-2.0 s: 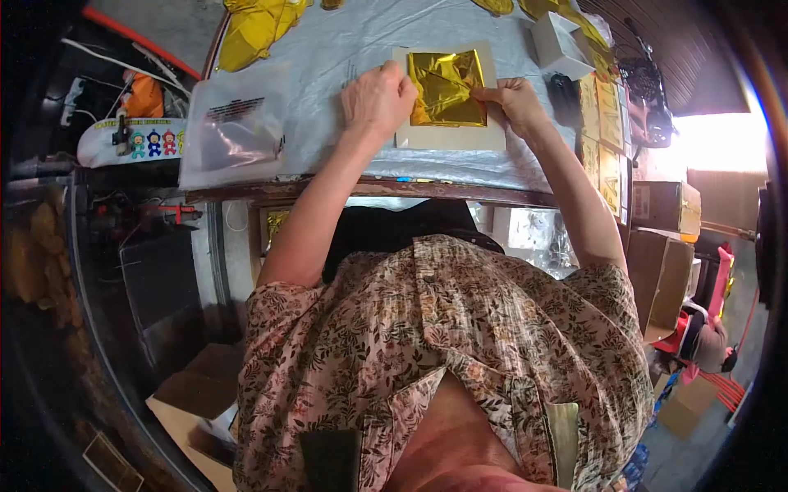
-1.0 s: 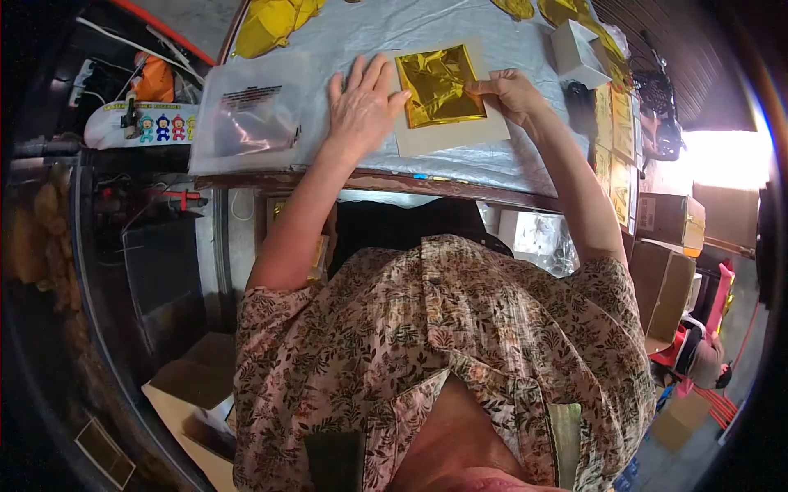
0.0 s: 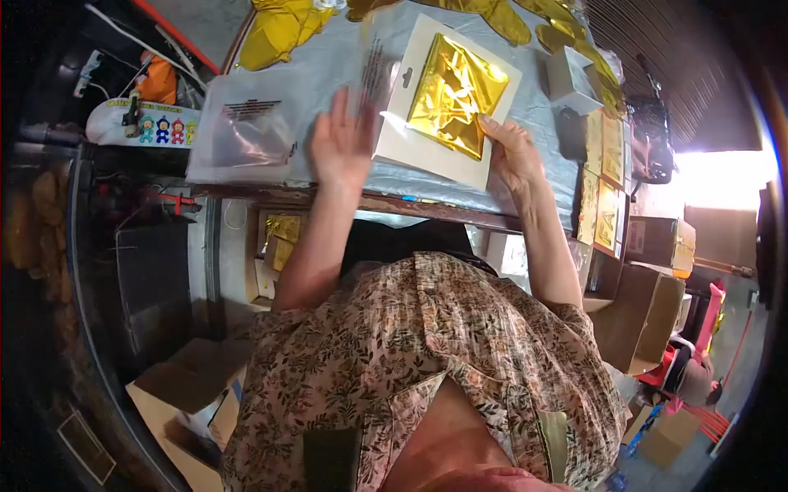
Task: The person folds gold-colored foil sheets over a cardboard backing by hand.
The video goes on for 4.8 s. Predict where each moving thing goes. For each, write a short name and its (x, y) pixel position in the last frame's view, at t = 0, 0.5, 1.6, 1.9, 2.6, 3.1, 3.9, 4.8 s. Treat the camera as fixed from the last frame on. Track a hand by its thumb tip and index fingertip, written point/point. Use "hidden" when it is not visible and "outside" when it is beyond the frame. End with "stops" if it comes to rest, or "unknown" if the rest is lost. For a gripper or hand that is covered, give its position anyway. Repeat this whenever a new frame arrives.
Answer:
folded gold foil sheet: (457, 96) (436, 108) (415, 111) (422, 105) (420, 110) (420, 113) (475, 113) (475, 122)
cardboard backing card: (448, 103) (427, 115) (407, 115) (414, 107) (411, 111) (411, 112) (470, 115) (470, 128)
clear plastic bag with warning text: (373, 76) (334, 102) (334, 100) (400, 84) (406, 104) (411, 110) (468, 113) (465, 125)
left hand: (317, 109)/(342, 90) (366, 80)/(402, 64) (381, 123)/(409, 109) (379, 112)/(410, 89) (386, 117)/(426, 106) (387, 115)/(420, 103) (398, 122)/(401, 117) (418, 149)/(396, 76)
right hand: (484, 118)/(475, 121) (465, 131)/(457, 130) (441, 135)/(437, 126) (462, 132)/(446, 117) (455, 133)/(442, 123) (457, 137)/(443, 125) (508, 140)/(509, 130) (513, 146)/(504, 140)

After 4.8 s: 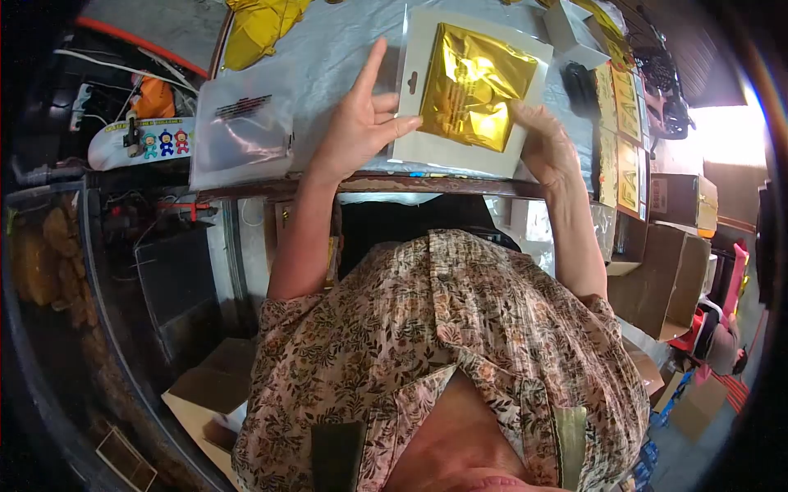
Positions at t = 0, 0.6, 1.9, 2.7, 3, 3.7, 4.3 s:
folded gold foil sheet: (477, 86) (481, 90) (463, 108) (446, 119) (443, 119) (425, 102) (421, 103)
cardboard backing card: (472, 92) (477, 95) (460, 116) (452, 124) (452, 127) (438, 108) (435, 106)
clear plastic bag with warning text: (465, 90) (474, 93) (457, 114) (452, 122) (452, 125) (438, 108) (435, 106)
left hand: (418, 121)/(382, 49) (418, 104)/(411, 57) (403, 82)/(419, 72) (384, 63)/(416, 63) (399, 68)/(424, 67) (382, 67)/(395, 64) (374, 74)/(385, 67)
right hand: (520, 107)/(511, 102) (522, 104)/(525, 105) (506, 112)/(499, 106) (487, 128)/(486, 116) (481, 127)/(483, 117) (477, 128)/(476, 113) (482, 126)/(477, 119)

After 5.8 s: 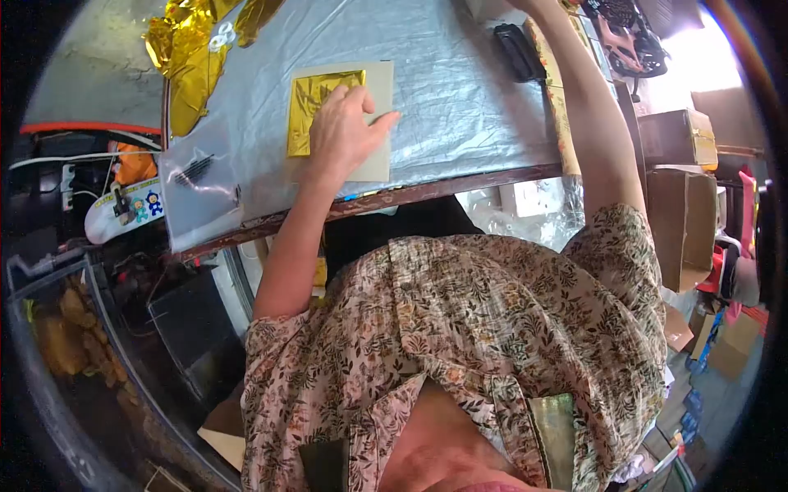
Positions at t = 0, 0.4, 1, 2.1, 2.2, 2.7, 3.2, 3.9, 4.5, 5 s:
folded gold foil sheet: (323, 108) (319, 110) (330, 103) (326, 130) (311, 129) (310, 157) (299, 156) (311, 159) (300, 107) (329, 109)
cardboard backing card: (341, 121) (340, 121) (341, 106) (338, 104) (330, 108) (321, 137) (317, 135) (332, 135) (321, 106) (345, 111)
clear plastic bag with warning text: (341, 121) (340, 121) (341, 106) (341, 114) (333, 117) (322, 142) (318, 140) (330, 145) (321, 106) (345, 111)
left hand: (393, 120)/(363, 113) (385, 115)/(365, 113) (336, 86)/(331, 91) (317, 121)/(318, 118) (309, 144)/(292, 138) (308, 163)/(301, 154) (317, 171)/(316, 159) (321, 193)/(325, 170) (298, 97)/(282, 72) (352, 110)/(335, 72)
right hand: outside outside outside (348, 82)/(352, 69) (349, 93)/(353, 82) (338, 139)/(335, 131) (339, 136)/(339, 124) (343, 117)/(341, 107) (373, 75)/(369, 78) (422, 82)/(420, 90)

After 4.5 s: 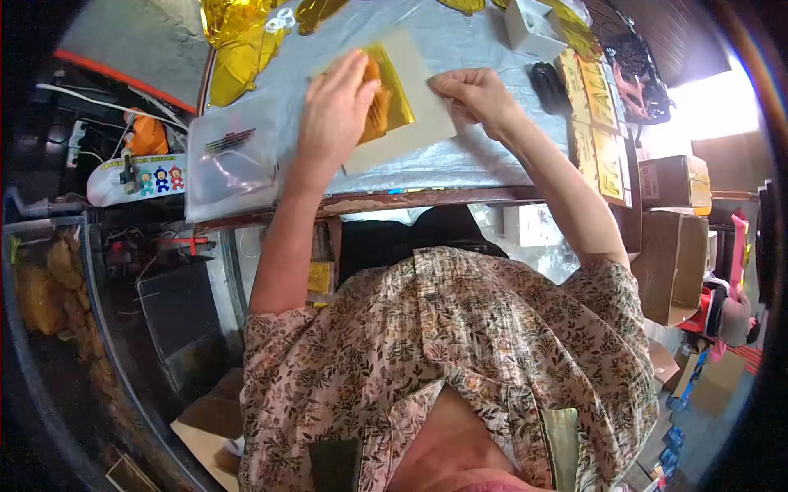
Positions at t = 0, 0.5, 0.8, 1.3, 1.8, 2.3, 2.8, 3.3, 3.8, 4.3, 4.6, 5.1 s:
folded gold foil sheet: (376, 93) (387, 106) (386, 102) (386, 102) (379, 98) (380, 95) (395, 103) (400, 106) (447, 89) (439, 104) (440, 106) (422, 115)
cardboard backing card: (387, 100) (397, 113) (398, 111) (398, 111) (398, 108) (399, 105) (405, 110) (412, 108) (450, 79) (442, 93) (441, 95) (427, 108)
clear plastic bag with warning text: (387, 100) (397, 113) (398, 111) (398, 111) (401, 108) (402, 105) (407, 110) (414, 106) (450, 79) (442, 92) (442, 93) (426, 101)
thin clear straw: hidden hidden hidden (485, 72) (466, 87) (431, 51) hidden hidden hidden hidden hidden hidden
left hand: (372, 84)/(361, 59) (405, 113)/(395, 75) (411, 102)/(400, 66) (442, 96)/(421, 63) (439, 89)/(430, 87) (436, 81)/(427, 80) (401, 89)/(388, 59) (400, 69)/(387, 60) (398, 49)/(406, 44) (381, 49)/(388, 48) (395, 58)/(400, 56) (389, 65)/(394, 65)
right hand: (438, 83)/(431, 86) (475, 99)/(468, 107) (504, 90)/(492, 97) (501, 74)/(494, 72) (492, 79)/(489, 80) (449, 51)/(448, 52) (438, 51)/(437, 39) (503, 94)/(508, 81) (517, 50)/(504, 55) (503, 62)/(494, 60) (500, 68)/(492, 64) (518, 72)/(513, 72)

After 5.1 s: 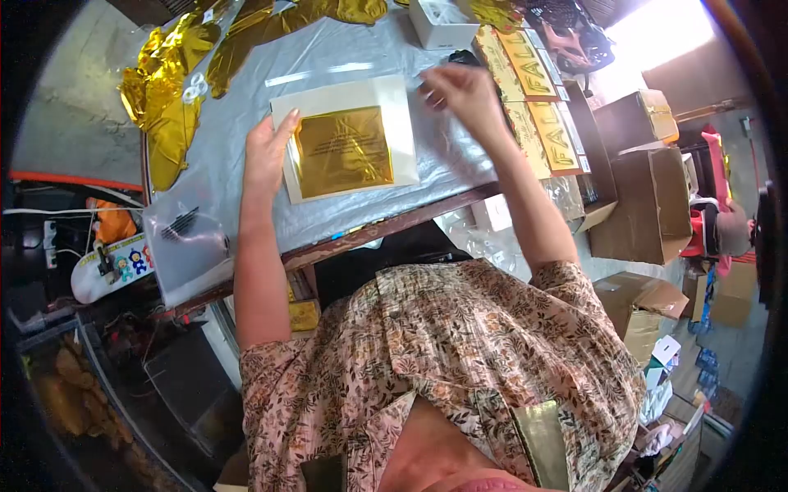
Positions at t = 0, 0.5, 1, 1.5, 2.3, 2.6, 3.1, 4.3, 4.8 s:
folded gold foil sheet: (342, 151) (342, 145) (342, 142) (344, 138) (372, 182) (374, 177) (368, 166) (350, 151) (347, 142)
cardboard backing card: (347, 140) (340, 134) (341, 131) (341, 125) (364, 176) (365, 173) (362, 160) (339, 139) (345, 133)
clear plastic bag with warning text: (345, 134) (338, 128) (338, 123) (342, 127) (369, 176) (370, 174) (372, 158) (346, 137) (345, 131)
left hand: (295, 113)/(302, 109) (282, 106)/(298, 106) (274, 103)/(299, 101) (323, 166)/(315, 141) (358, 210)/(345, 164) (360, 209)/(344, 161) (365, 206)/(349, 152) (323, 163)/(312, 139) (280, 120)/(311, 117)
right hand: (427, 75)/(423, 76) (457, 11)/(440, 7) (452, 4)/(444, 1) (403, 91)/(387, 96) (420, 161)/(403, 140) (409, 167)/(410, 120) (395, 161)/(391, 144) (405, 121)/(395, 70) (383, 83)/(378, 86)

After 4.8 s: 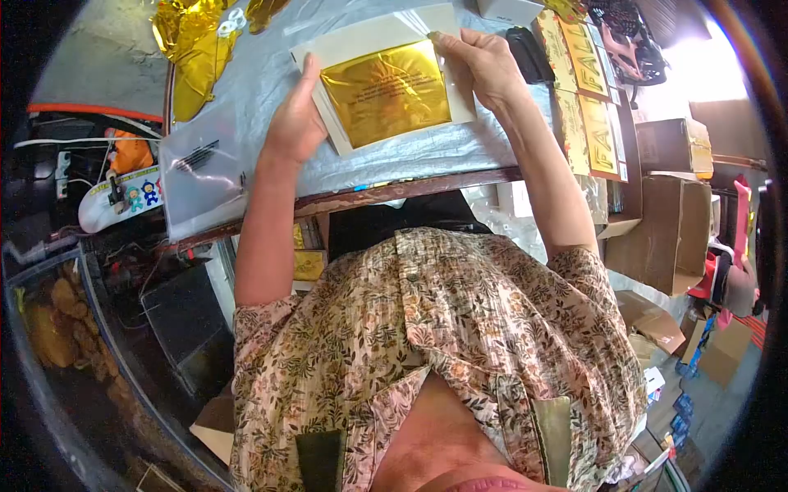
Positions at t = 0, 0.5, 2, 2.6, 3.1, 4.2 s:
folded gold foil sheet: (387, 93) (385, 100) (344, 83) (345, 82) hidden (353, 86)
cardboard backing card: (387, 84) (385, 91) (357, 85) (357, 88) hidden (357, 98)
clear plastic bag with warning text: (387, 81) (385, 88) (357, 85) (358, 87) hidden (360, 96)
thin clear straw: hidden hidden hidden (430, 70) (417, 93) (391, 113)
left hand: (318, 59)/(352, 61) (313, 57)/(341, 62) (360, 64)/(361, 36) (355, 76)/(350, 45) unknown
right hand: (435, 40)/(429, 42) (431, 48)/(427, 54) outside (445, 76)/(443, 68) (443, 99)/(434, 90) (419, 104)/(412, 99)

